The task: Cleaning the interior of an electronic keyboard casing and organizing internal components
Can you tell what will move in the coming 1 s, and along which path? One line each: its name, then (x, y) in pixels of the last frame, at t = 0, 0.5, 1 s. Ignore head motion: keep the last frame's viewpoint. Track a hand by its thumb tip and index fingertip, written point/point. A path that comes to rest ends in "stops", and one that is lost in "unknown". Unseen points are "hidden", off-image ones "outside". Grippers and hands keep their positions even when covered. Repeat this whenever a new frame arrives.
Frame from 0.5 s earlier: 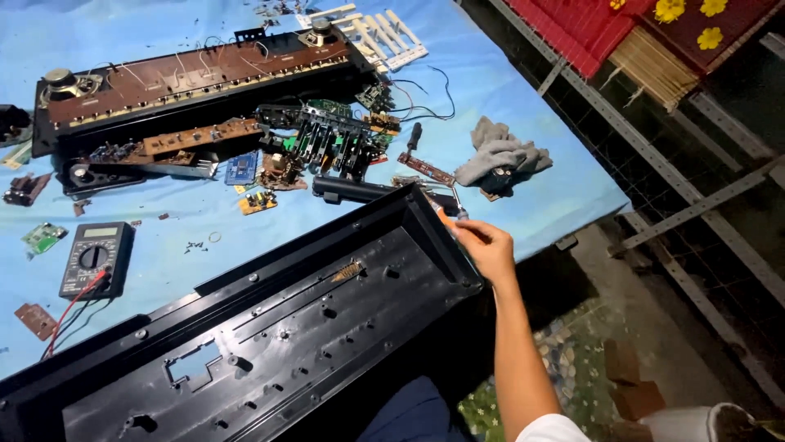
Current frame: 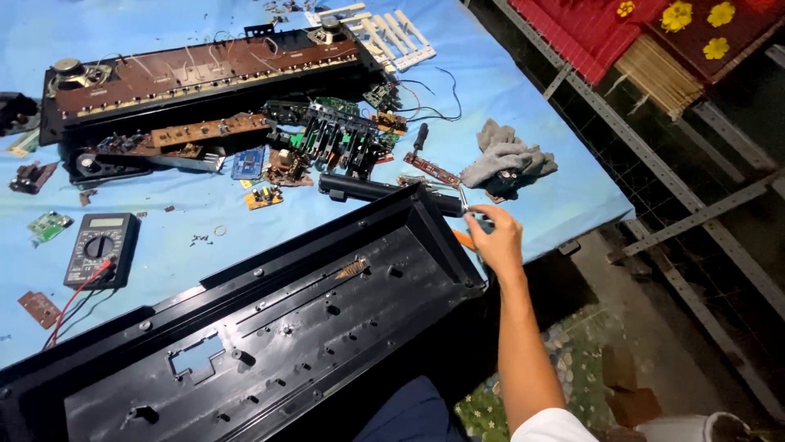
black plastic keyboard casing: hidden (272, 359) (290, 341)
small hand tool with dark teal handle: (472, 212) (471, 219) (483, 196)
right hand: (467, 217)/(469, 211) (460, 224)/(461, 214) (474, 197)/(476, 186)

